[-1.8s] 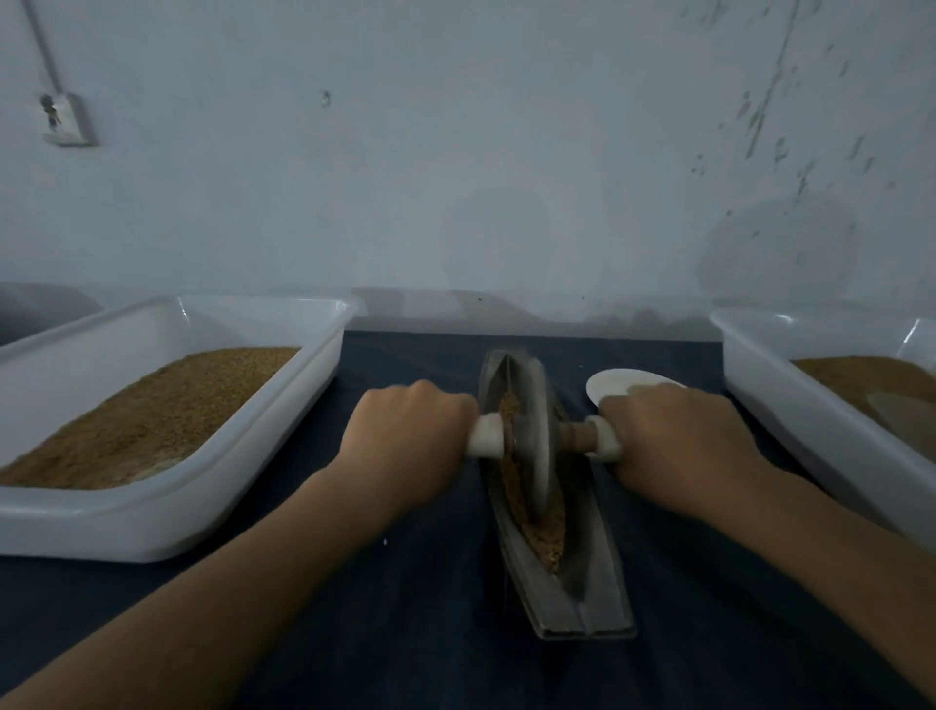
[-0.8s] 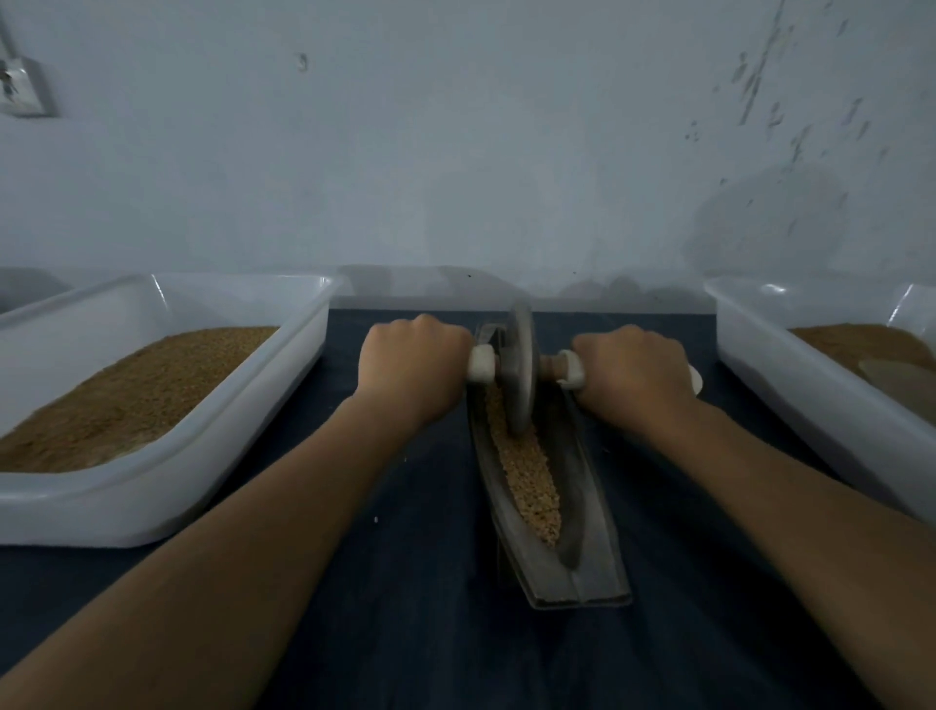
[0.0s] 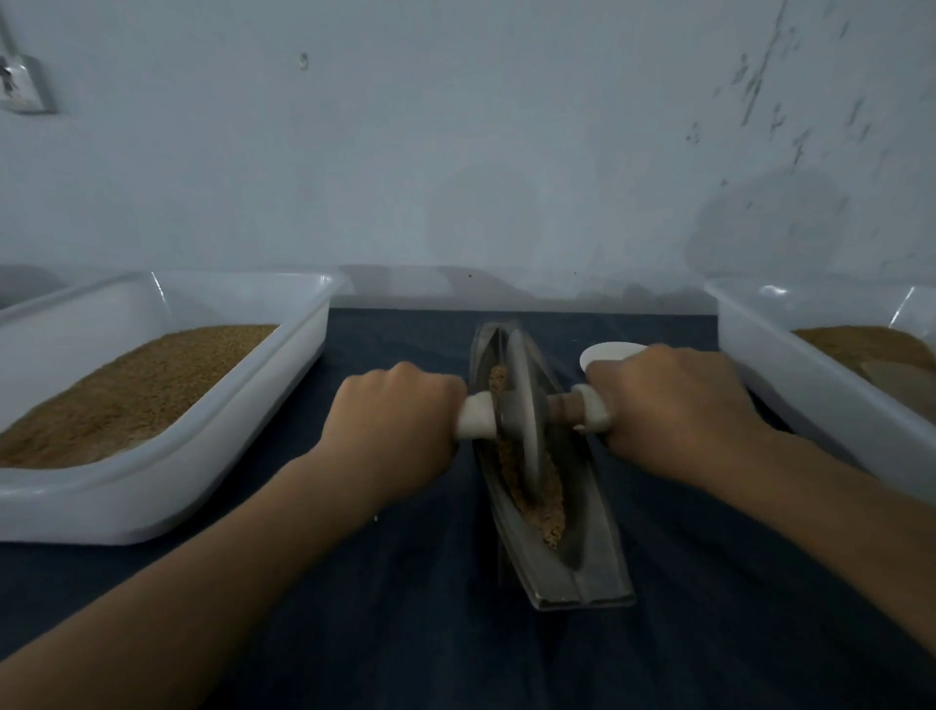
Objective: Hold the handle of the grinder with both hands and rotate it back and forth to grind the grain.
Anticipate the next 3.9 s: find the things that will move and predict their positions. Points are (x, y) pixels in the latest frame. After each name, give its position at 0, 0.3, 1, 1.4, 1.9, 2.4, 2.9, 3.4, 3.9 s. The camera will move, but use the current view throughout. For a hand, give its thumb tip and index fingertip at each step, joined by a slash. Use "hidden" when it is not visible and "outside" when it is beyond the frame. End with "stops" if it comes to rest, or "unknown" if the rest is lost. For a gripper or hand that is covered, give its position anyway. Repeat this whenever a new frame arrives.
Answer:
metal grinding wheel with wooden handles: (526, 413) (517, 362) (522, 364) (519, 385) (535, 404) (534, 420) (537, 423) (527, 381) (516, 363)
left hand: (440, 427)/(435, 413) (455, 362)/(445, 345) (450, 365)/(444, 361) (446, 386)/(439, 384) (430, 412)/(436, 406) (434, 429)/(438, 413) (441, 447)/(441, 430) (449, 380)/(448, 377) (448, 363)/(449, 357)
right hand: (610, 419)/(627, 407) (570, 368)/(586, 365) (576, 379)/(593, 375) (581, 387)/(601, 384) (588, 414)/(618, 413) (607, 429)/(627, 414) (606, 431)/(627, 424) (586, 395)/(609, 391) (565, 369)/(580, 361)

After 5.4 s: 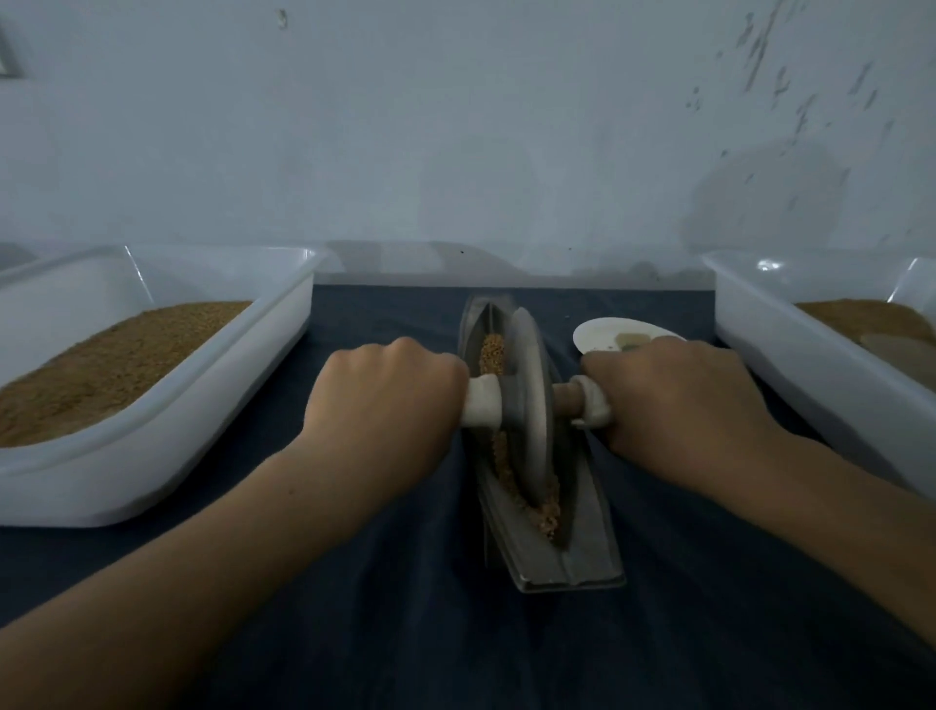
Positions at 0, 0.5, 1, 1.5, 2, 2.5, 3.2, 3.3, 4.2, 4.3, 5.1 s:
metal grinding wheel with wooden handles: (529, 403) (527, 400) (524, 371) (509, 346) (506, 337) (508, 352) (513, 342) (516, 362) (520, 385) (506, 342) (508, 367)
left hand: (423, 410)/(422, 392) (419, 424)/(412, 408) (430, 382)/(430, 370) (435, 345)/(431, 338) (435, 337)/(436, 333) (437, 354)/(433, 349) (438, 339)/(437, 334) (438, 358)/(434, 353) (430, 384)/(424, 376) (438, 343)/(433, 337) (433, 374)/(429, 370)
right hand: (596, 398)/(616, 394) (607, 397)/(639, 391) (595, 387)/(622, 386) (569, 349)/(588, 344) (569, 352)/(581, 346) (574, 364)/(590, 360) (575, 358)/(592, 359) (590, 370)/(609, 371) (599, 383)/(623, 388) (573, 350)/(590, 352) (592, 374)/(607, 372)

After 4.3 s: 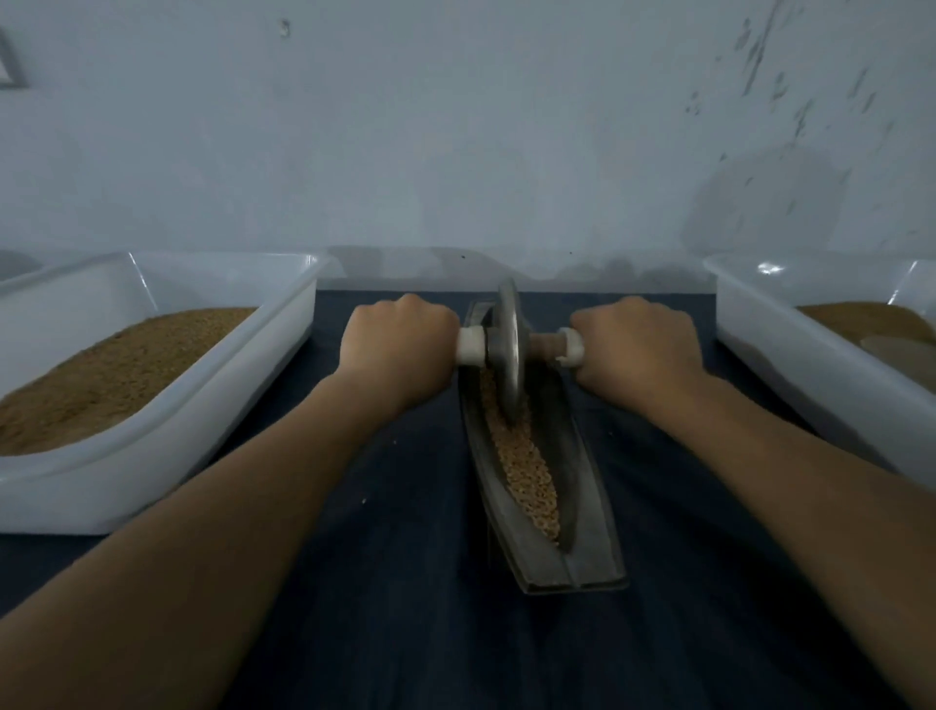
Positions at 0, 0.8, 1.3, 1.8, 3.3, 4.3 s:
metal grinding wheel with wooden handles: (509, 347) (511, 371) (514, 347) (515, 354) (524, 394) (506, 369)
left hand: (441, 348)/(436, 342) (437, 379)/(433, 375) (438, 347)/(439, 344) (441, 348)/(440, 346) (422, 402)/(425, 394) (434, 387)/(429, 373)
right hand: (576, 354)/(593, 356) (595, 378)/(610, 376) (583, 360)/(599, 357) (581, 356)/(600, 358) (619, 404)/(633, 397) (594, 384)/(609, 372)

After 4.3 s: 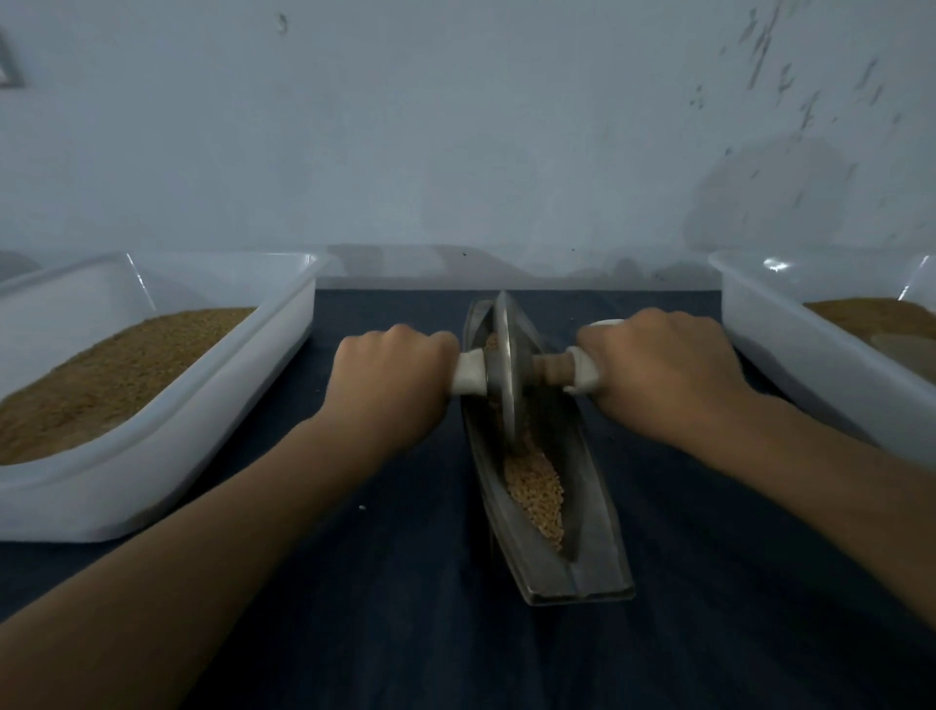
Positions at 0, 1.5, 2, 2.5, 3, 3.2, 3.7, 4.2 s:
metal grinding wheel with wooden handles: (507, 370) (520, 368) (536, 407) (534, 407) (515, 373) (526, 405) (528, 404) (512, 355)
left hand: (434, 389)/(428, 375) (429, 375)/(425, 372) (413, 411)/(415, 406) (416, 420)/(415, 409) (437, 381)/(432, 376) (424, 413)/(419, 403) (424, 421)/(425, 403) (440, 364)/(436, 361)
right hand: (598, 385)/(613, 373) (607, 366)/(629, 371) (629, 404)/(658, 406) (625, 401)/(660, 411) (615, 385)/(635, 383) (630, 394)/(653, 393) (634, 398)/(654, 395) (592, 369)/(610, 361)

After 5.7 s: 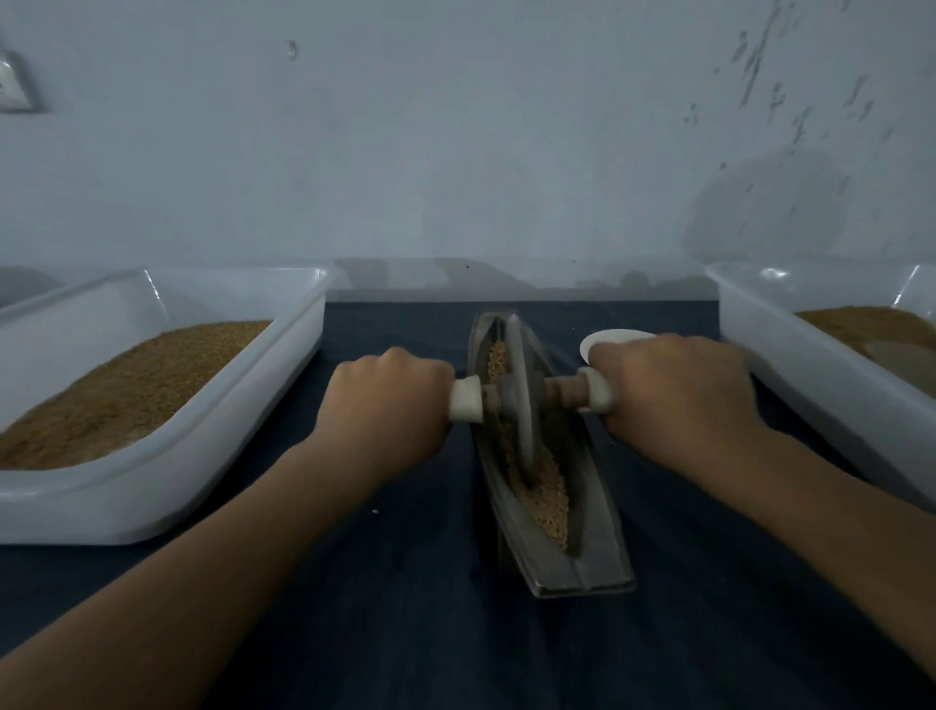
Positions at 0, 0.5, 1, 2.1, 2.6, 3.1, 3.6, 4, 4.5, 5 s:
metal grinding wheel with wooden handles: (522, 395) (543, 415) (539, 407) (515, 385) (517, 366) (510, 362) (519, 380) (535, 420) (526, 403) (512, 378)
left hand: (434, 411)/(424, 401) (424, 433)/(422, 408) (431, 424)/(430, 411) (439, 390)/(432, 389) (443, 364)/(442, 364) (442, 368)/(439, 369) (444, 383)/(440, 384) (441, 431)/(440, 417) (446, 415)/(440, 402) (445, 384)/(437, 381)
right hand: (620, 397)/(631, 393) (627, 422)/(644, 411) (619, 425)/(643, 415) (592, 385)/(610, 384) (578, 368)/(588, 363) (567, 361)/(585, 357) (586, 387)/(597, 379) (619, 428)/(638, 418) (606, 407)/(634, 406) (579, 376)/(601, 372)

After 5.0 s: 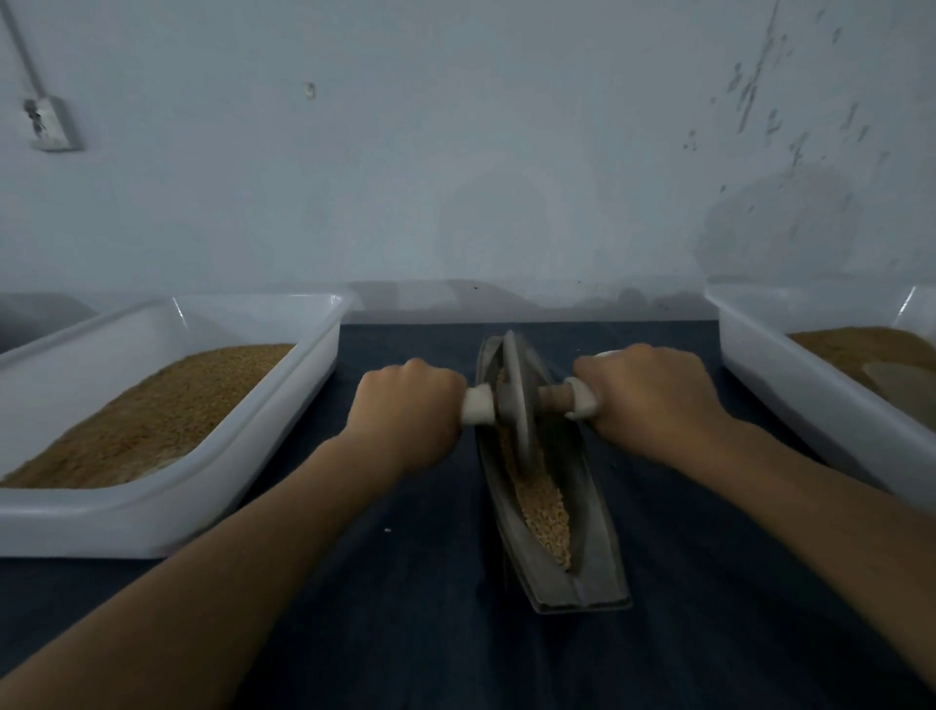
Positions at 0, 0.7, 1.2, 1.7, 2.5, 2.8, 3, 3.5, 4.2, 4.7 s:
metal grinding wheel with wooden handles: (518, 401) (536, 438) (521, 411) (516, 370) (530, 437) (523, 392) (525, 390) (515, 380) (524, 400) (517, 391)
left hand: (454, 406)/(447, 404) (443, 460)/(437, 441) (454, 418)/(445, 413) (454, 379)/(452, 375) (452, 462)/(445, 445) (452, 395)/(451, 395) (455, 389)/(455, 386) (449, 386)/(449, 385) (451, 398)/(447, 399) (451, 397)/(447, 398)
right hand: (582, 399)/(602, 395) (616, 436)/(637, 430) (596, 408)/(613, 404) (568, 378)/(583, 370) (608, 429)/(623, 424) (584, 399)/(588, 387) (590, 397)/(590, 387) (575, 381)/(582, 373) (594, 403)/(600, 398) (584, 393)/(589, 387)

